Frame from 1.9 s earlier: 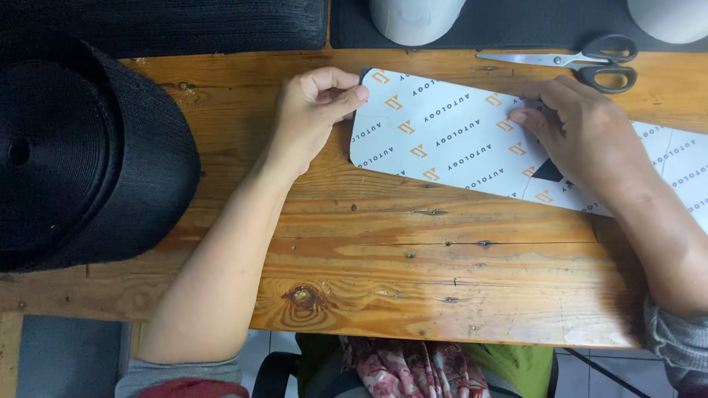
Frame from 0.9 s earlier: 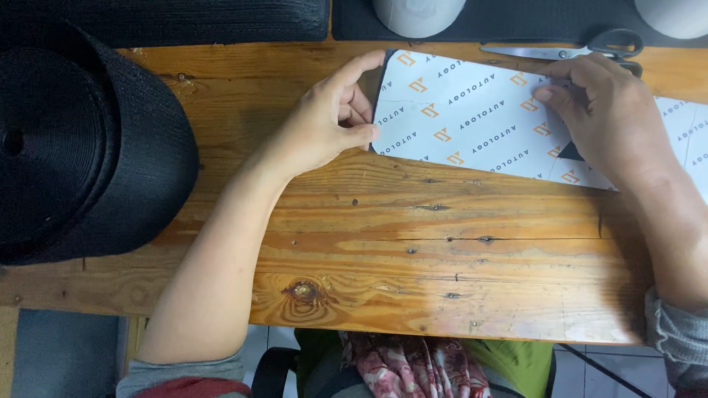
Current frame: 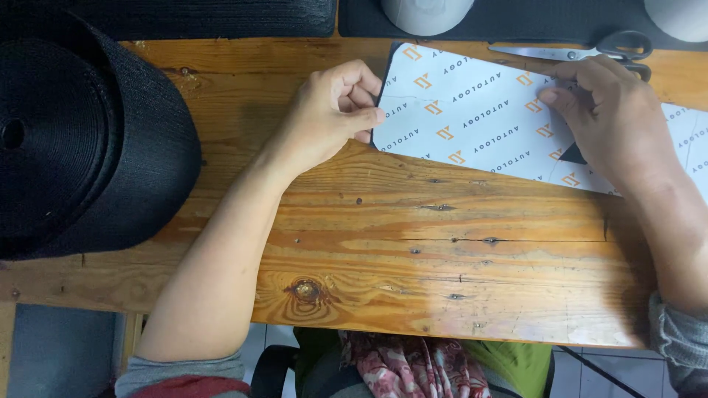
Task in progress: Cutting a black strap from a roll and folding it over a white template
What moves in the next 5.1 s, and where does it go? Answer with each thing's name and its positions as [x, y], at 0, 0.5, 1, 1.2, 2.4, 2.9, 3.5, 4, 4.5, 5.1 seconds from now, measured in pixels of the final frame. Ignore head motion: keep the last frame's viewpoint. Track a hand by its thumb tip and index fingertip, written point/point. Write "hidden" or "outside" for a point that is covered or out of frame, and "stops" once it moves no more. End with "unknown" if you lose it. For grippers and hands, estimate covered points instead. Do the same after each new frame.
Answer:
white printed template with black strap piece: [551, 130] [505, 157] [474, 162] [447, 147] [415, 144] [416, 144] [426, 140] [432, 141] [435, 159] [441, 172]
left hand: [382, 118]/[378, 104] [334, 60]/[326, 74] [396, 142]/[404, 102] [352, 114]/[379, 82] [399, 159]/[416, 112] [399, 159]/[416, 110] [416, 156]/[428, 93] [406, 136]/[431, 96] [415, 148]/[424, 108] [424, 169]/[429, 124]
right hand: [547, 92]/[553, 78] [511, 118]/[514, 77] [471, 162]/[462, 120] [512, 140]/[519, 127] [612, 156]/[592, 163] [609, 147]/[603, 150] [540, 156]/[544, 110] [541, 145]/[545, 102] [549, 140]/[558, 112] [523, 187]/[526, 118]

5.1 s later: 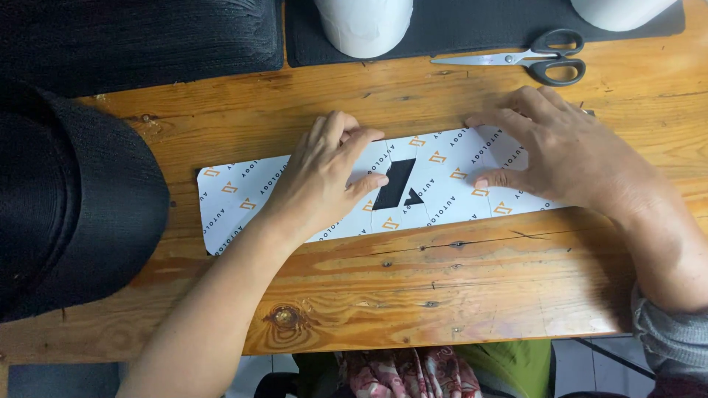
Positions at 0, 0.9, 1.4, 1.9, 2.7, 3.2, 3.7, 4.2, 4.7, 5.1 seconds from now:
white printed template with black strap piece: [400, 184] [403, 189] [409, 181] [398, 140] [386, 167] [358, 198] [350, 213] [328, 243] [323, 240] [322, 238]
left hand: [383, 183]/[379, 140] [384, 212]/[403, 150] [385, 152]/[368, 143] [370, 137]/[349, 144] [348, 132]/[329, 137] [359, 172]/[348, 147] [378, 183]/[375, 140] [437, 135]/[397, 146] [426, 128]/[385, 142] [418, 126]/[384, 139]
right hand: [480, 188]/[474, 122] [476, 193]/[471, 139] [491, 143]/[520, 132] [505, 122]/[534, 120] [599, 89]/[604, 69] [529, 106]/[528, 85] [514, 112]/[510, 96] [465, 169]/[478, 143] [464, 165]/[489, 188] [490, 143]/[497, 175]

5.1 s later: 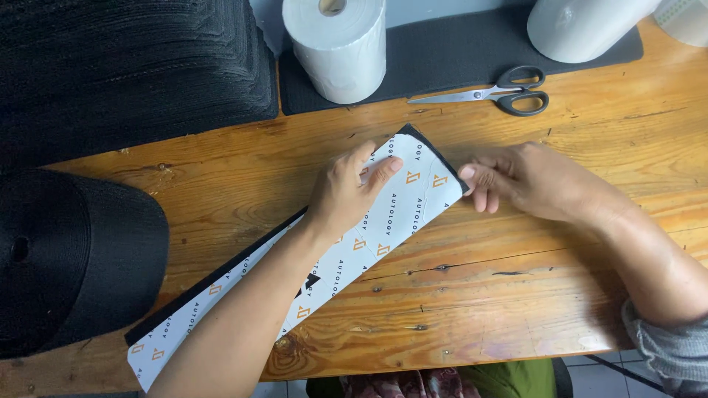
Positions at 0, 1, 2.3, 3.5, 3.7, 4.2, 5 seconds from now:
white printed template with black strap piece: [315, 269] [312, 269] [310, 269] [311, 273] [310, 273] [310, 274] [299, 271]
black-handled scissors: [486, 94] [486, 94] [486, 94] [485, 97] [483, 108] [505, 119] [497, 196]
left hand: [396, 163]/[368, 175] [400, 163]/[373, 175] [400, 161]/[380, 171] [396, 159]/[365, 177] [395, 158]/[367, 178] [391, 156]/[365, 179] [374, 146]/[345, 168]
right hand: [463, 174]/[474, 202] [450, 182]/[462, 190] [460, 189]/[467, 193] [525, 109]/[520, 91] [519, 125]/[515, 98] [534, 149]/[529, 143] [498, 225]/[514, 230]

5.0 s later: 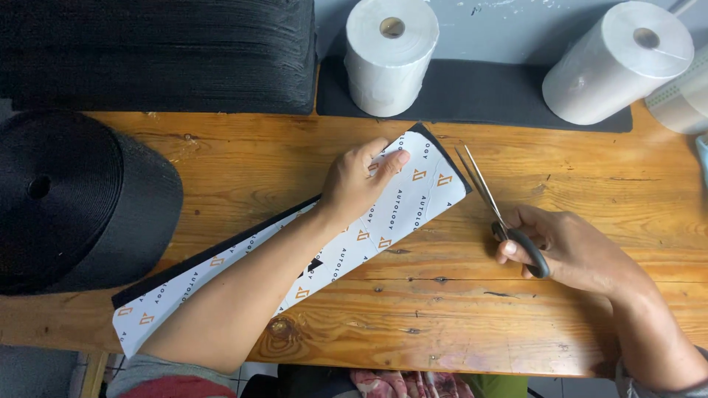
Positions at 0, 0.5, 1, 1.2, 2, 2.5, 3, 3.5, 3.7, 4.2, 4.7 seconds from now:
right hand: [500, 246]/[510, 253] [495, 248]/[504, 257] [490, 249]/[504, 257] stops

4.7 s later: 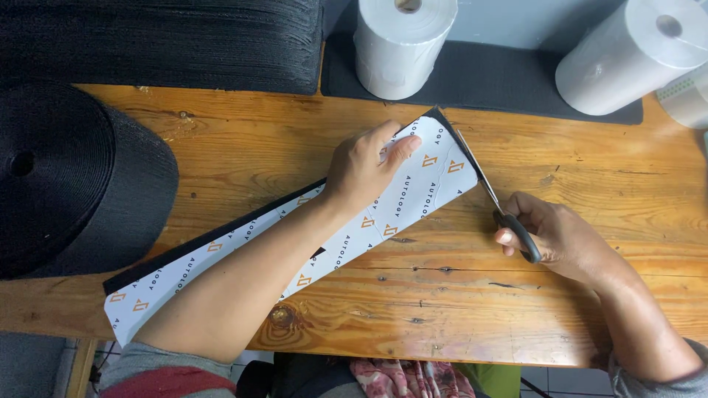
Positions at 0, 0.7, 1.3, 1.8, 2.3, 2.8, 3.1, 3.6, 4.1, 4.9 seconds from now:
white printed template with black strap piece: [319, 245] [314, 233] stops
black-handled scissors: [498, 207] [482, 181] [478, 182] [480, 181] [481, 184] stops
left hand: [415, 141]/[386, 153] [405, 127]/[381, 139] [404, 124]/[375, 140] [403, 121]/[380, 138] [402, 123]/[379, 141] [409, 122]/[383, 139] [407, 122]/[381, 139] [404, 124]/[384, 138] [405, 127]/[375, 142] [405, 126]/[376, 142]
right hand: [493, 237]/[513, 236] [486, 203]/[486, 207] [477, 203]/[491, 209] [475, 201]/[491, 210] [475, 206]/[490, 214] [475, 210]/[486, 210] [476, 209]/[488, 212] [476, 212]/[489, 214] stops

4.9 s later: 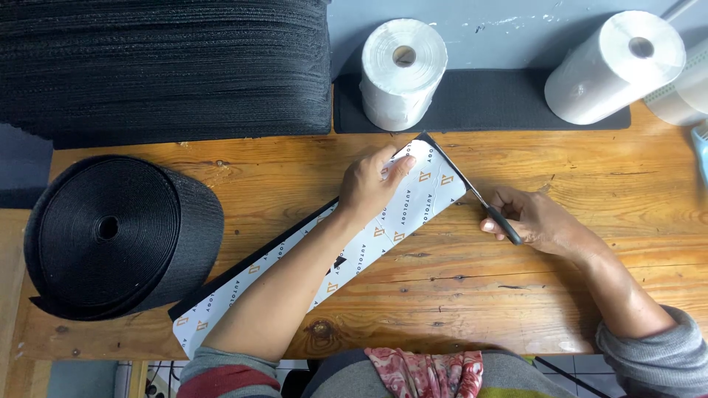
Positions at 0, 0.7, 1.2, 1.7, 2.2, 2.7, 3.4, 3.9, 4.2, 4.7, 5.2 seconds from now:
white printed template with black strap piece: [337, 255] [337, 257] [337, 256] [339, 259] [340, 259] [337, 270] stops
left hand: [411, 160]/[386, 173] [412, 161]/[385, 175] [412, 161]/[385, 176] [416, 165]/[388, 179] [417, 164]/[395, 181] [418, 169]/[398, 182] [413, 175]/[389, 190] stops

